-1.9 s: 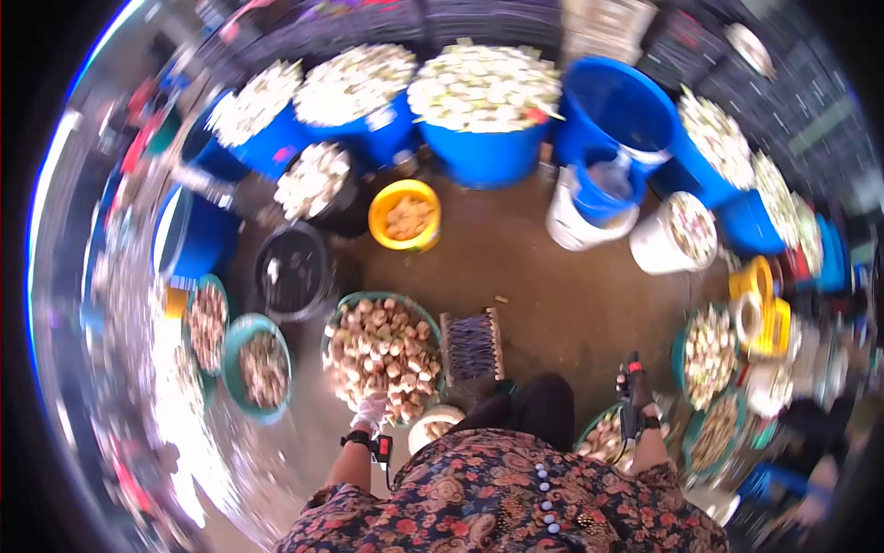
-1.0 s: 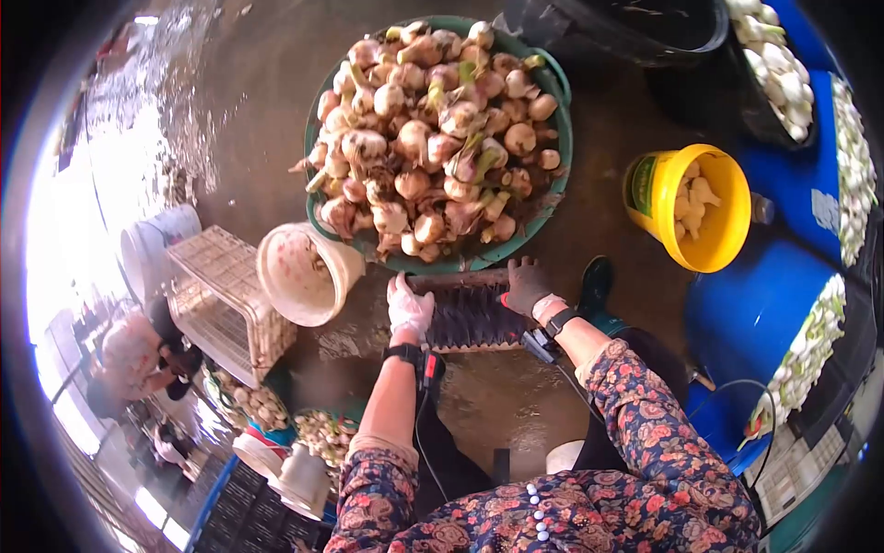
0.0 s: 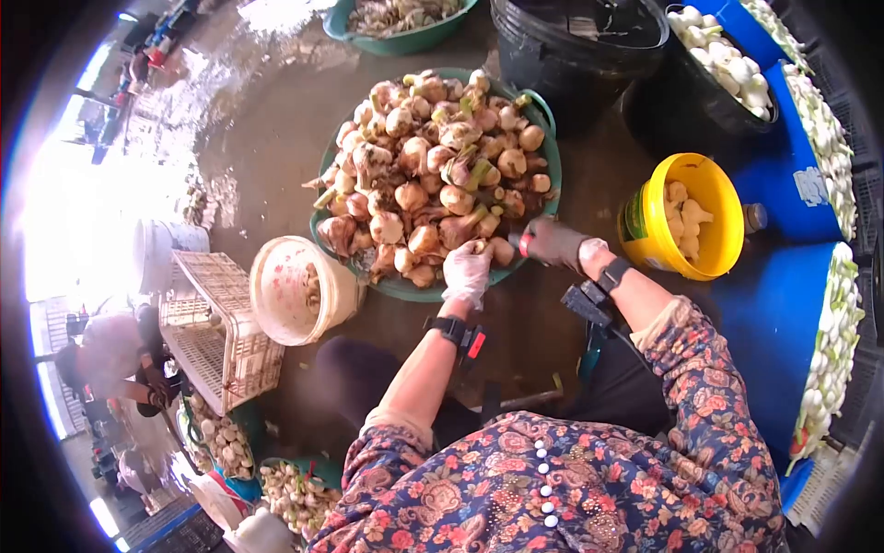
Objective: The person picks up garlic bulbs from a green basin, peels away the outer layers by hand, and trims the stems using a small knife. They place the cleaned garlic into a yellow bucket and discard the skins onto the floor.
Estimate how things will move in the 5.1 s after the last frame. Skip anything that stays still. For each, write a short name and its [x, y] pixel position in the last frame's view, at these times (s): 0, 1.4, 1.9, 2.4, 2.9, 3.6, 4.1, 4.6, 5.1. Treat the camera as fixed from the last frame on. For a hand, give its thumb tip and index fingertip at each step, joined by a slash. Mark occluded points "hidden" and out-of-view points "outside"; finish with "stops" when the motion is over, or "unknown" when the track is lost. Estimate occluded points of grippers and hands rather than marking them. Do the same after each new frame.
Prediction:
black bucket of water: [577, 50] [577, 50] [577, 50] [577, 50] [577, 50] [577, 50] [577, 50] [577, 50] [581, 30]
garlic bulb: [497, 252] [523, 364] [538, 354] [529, 335] [491, 327] [562, 277] [563, 271] hidden hidden
garlic bulb with thick green stem: [460, 228] [460, 228] [460, 228] [460, 228] [460, 228] [460, 228] [460, 228] [460, 218] [461, 208]
left hand: [493, 247]/[484, 245] [533, 367]/[481, 298] [530, 366]/[522, 360] [528, 335]/[522, 319] [453, 298]/[471, 290] [393, 405]/[405, 383] [482, 295]/[473, 278] [474, 208]/[447, 193] [476, 211]/[446, 194]
right hand: [511, 250]/[528, 253] [582, 394]/[519, 389] [532, 373]/[526, 327] [530, 336]/[513, 307] [516, 348]/[505, 316] [571, 275]/[571, 290] [592, 256]/[583, 269] [572, 250]/[562, 263] [663, 38]/[676, 35]

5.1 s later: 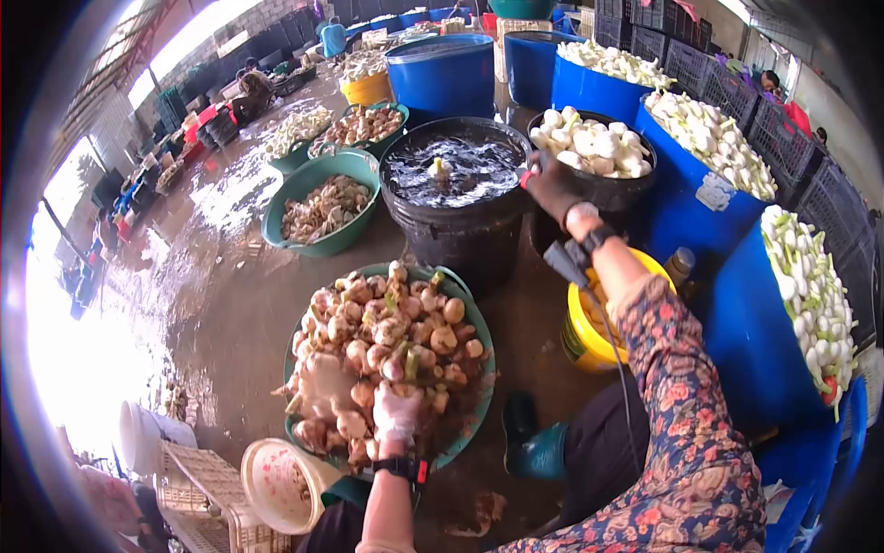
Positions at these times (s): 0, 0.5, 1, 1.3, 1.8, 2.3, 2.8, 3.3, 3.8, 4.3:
black bucket of water: [457, 196] [462, 194] [463, 227] stops
garlic bulb with thick green stem: [409, 395] [406, 385] [426, 411] [451, 449] [445, 480] [467, 474] [449, 474] [483, 417] [468, 444] [465, 447]
left hand: [421, 392]/[392, 384] [421, 388]/[395, 384] [424, 406]/[417, 399] [474, 463]/[443, 436] [459, 500]/[451, 467] [436, 477]/[444, 471] [413, 490]/[419, 479] [453, 531]/[448, 517] [462, 458]/[453, 446] [451, 462]/[444, 455]
right hand: [518, 171]/[530, 159] [497, 153]/[500, 154] [492, 385]/[497, 373] [455, 442]/[464, 446] [459, 465]/[450, 478] [470, 469]/[445, 458] [455, 467]/[447, 457] [498, 394]/[490, 407] [471, 439]/[481, 431] [472, 444]/[481, 434]

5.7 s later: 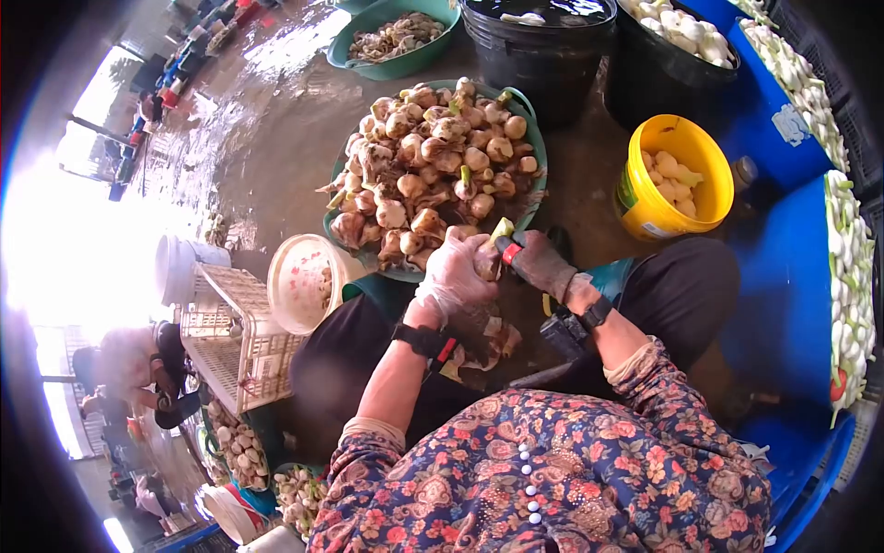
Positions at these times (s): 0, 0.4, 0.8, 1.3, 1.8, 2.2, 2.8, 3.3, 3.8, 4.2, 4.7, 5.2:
purple-streaked garlic bulb: [488, 254] [502, 252] [495, 266] [486, 269] [491, 268] [474, 267] [474, 271] [474, 288] [497, 247] [495, 251] [476, 268] [453, 247]
left hand: [493, 281]/[487, 237] [515, 284]/[497, 249] [484, 257]/[487, 252] [422, 261]/[424, 256] [464, 273]/[483, 294] [468, 274]/[476, 300] [495, 281]/[471, 250] [447, 272]/[492, 268] [461, 267]/[464, 252] [486, 269]/[488, 271] [443, 269]/[466, 273] [402, 243]/[418, 237]
right hand: [499, 244]/[506, 249] [495, 267]/[493, 250] [492, 264]/[487, 246] [496, 277]/[478, 242] [498, 284]/[480, 241] [487, 255]/[483, 243] [488, 248]/[494, 261] [499, 249]/[494, 237] [489, 257]/[492, 226] [489, 261]/[485, 229] [474, 293]/[471, 245] [441, 261]/[432, 232]

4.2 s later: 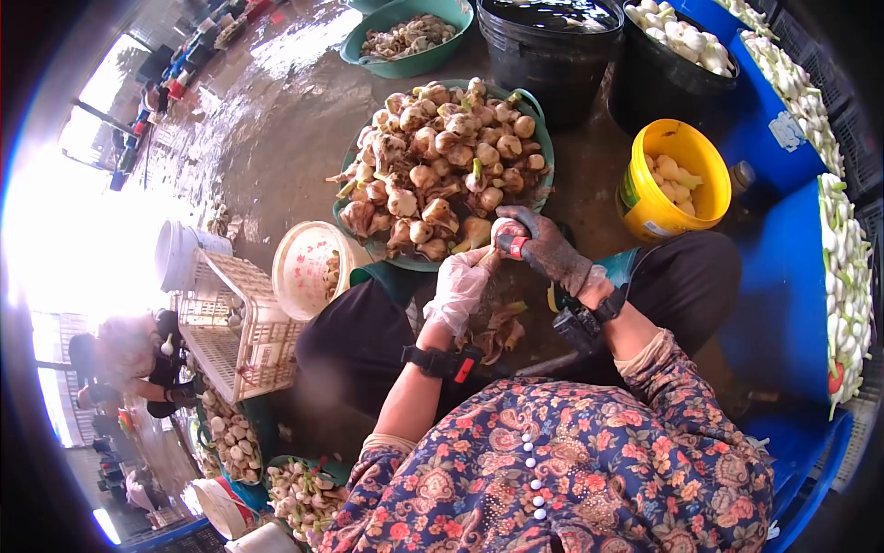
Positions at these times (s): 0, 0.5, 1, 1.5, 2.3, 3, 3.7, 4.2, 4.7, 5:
purple-streaked garlic bulb: [507, 236] [492, 248] [472, 226] [536, 222] [554, 240] [516, 273] [524, 260] [533, 268] [532, 277] [533, 276]
left hand: [499, 252]/[500, 256] [460, 247]/[481, 253] [427, 215]/[440, 212] [524, 185]/[538, 193] [495, 258]/[487, 255] [508, 237]/[505, 242] [538, 271]/[513, 239] [520, 271]/[513, 244] [533, 275]/[530, 248] [532, 274]/[529, 244]
right hand: [503, 243]/[499, 213] [494, 265]/[491, 221] [469, 225]/[458, 202] [561, 223]/[559, 203] [587, 232]/[587, 231] [528, 259]/[533, 257] [547, 240]/[548, 246] [545, 247]/[554, 255] [537, 259]/[553, 260] [535, 260]/[552, 259]

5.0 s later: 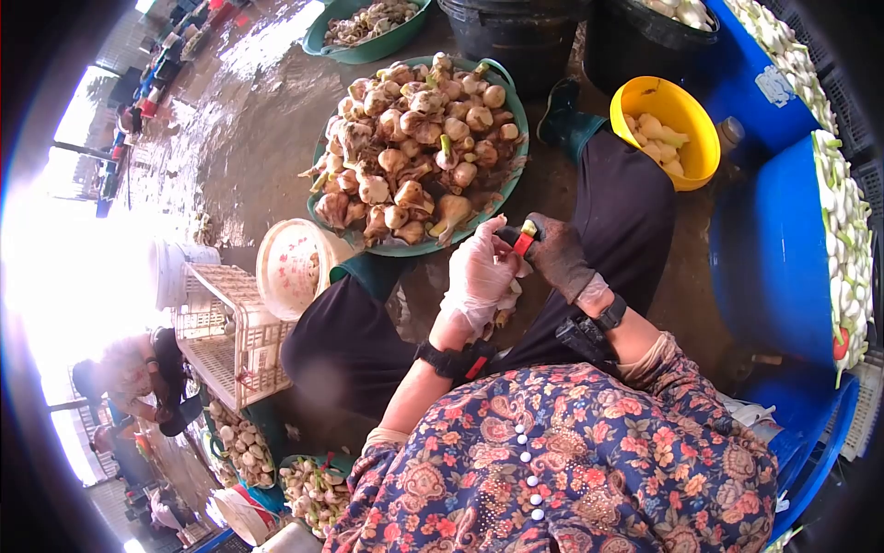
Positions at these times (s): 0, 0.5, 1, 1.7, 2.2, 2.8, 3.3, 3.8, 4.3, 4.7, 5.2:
purple-streaked garlic bulb: [510, 253] [510, 259] [537, 214] [527, 211] [534, 175] [651, 96] [670, 120] stops
tan garlic bulb: [453, 210] [453, 210] [453, 210] [453, 210] [459, 211] [454, 222] [470, 245] [472, 250] [475, 256] [507, 260] [497, 251]
left hand: [508, 251]/[502, 220] [507, 257]/[503, 235] [463, 234]/[445, 219] [487, 275]/[479, 270] [459, 222]/[447, 229] [442, 213]/[447, 207] [499, 267]/[475, 230] [495, 271]/[480, 242] [478, 262]/[478, 234] [499, 275]/[495, 242] [474, 246]/[481, 249]
right hand: [509, 236]/[529, 233] [504, 240]/[524, 239] [575, 176]/[567, 200] [583, 163]/[569, 184] [576, 126]/[569, 148] [643, 124]/[627, 126] [491, 227]/[494, 243] [495, 232]/[500, 253] [503, 228]/[497, 243] [502, 252]/[493, 250] [492, 234]/[486, 232]

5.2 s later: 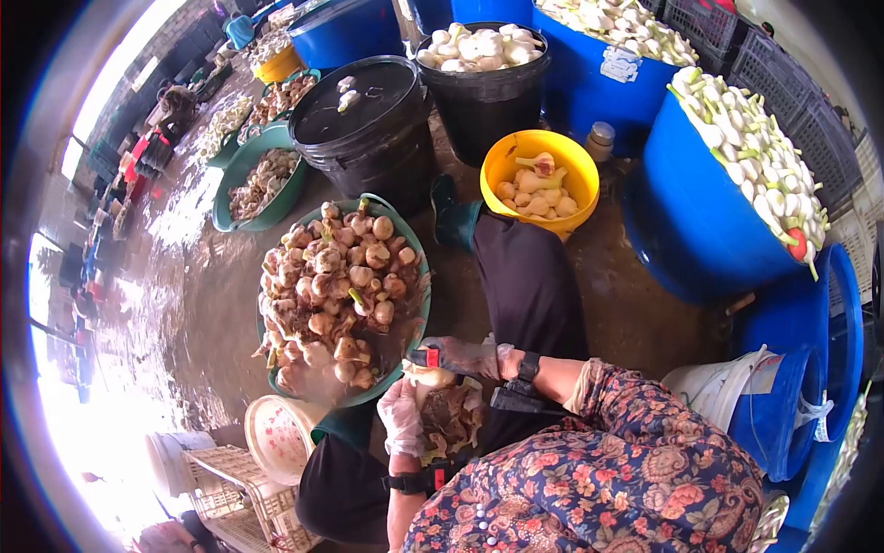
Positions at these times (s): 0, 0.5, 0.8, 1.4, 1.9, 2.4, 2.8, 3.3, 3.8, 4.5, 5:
tan garlic bulb: [432, 372] [381, 394] [369, 403] [430, 347] [397, 372] [393, 376] [394, 314] hidden hidden hidden hidden
garlic bulb with thin green stem: [360, 304] [360, 304] [360, 304] [360, 304] [360, 304] [360, 304] [360, 304] [397, 321] [407, 384] [422, 369] [427, 375]
left hand: [409, 378]/[417, 377] [374, 380]/[386, 373] [377, 383]/[389, 373] [325, 437]/[336, 406] [405, 379]/[403, 379] [404, 373]/[404, 370] [395, 379]/[396, 370] [402, 324]/[400, 316] [421, 385]/[414, 376] [411, 377]/[414, 373] [418, 385]/[411, 373]
right hand: [416, 364]/[414, 362] [427, 391]/[395, 365] [419, 404]/[401, 392] [455, 310]/[460, 325] [438, 333]/[433, 347] [437, 339]/[426, 356] [429, 276]/[425, 290] [392, 314]/[403, 313] [408, 367]/[416, 370] [417, 361]/[428, 368] [410, 366]/[427, 381]

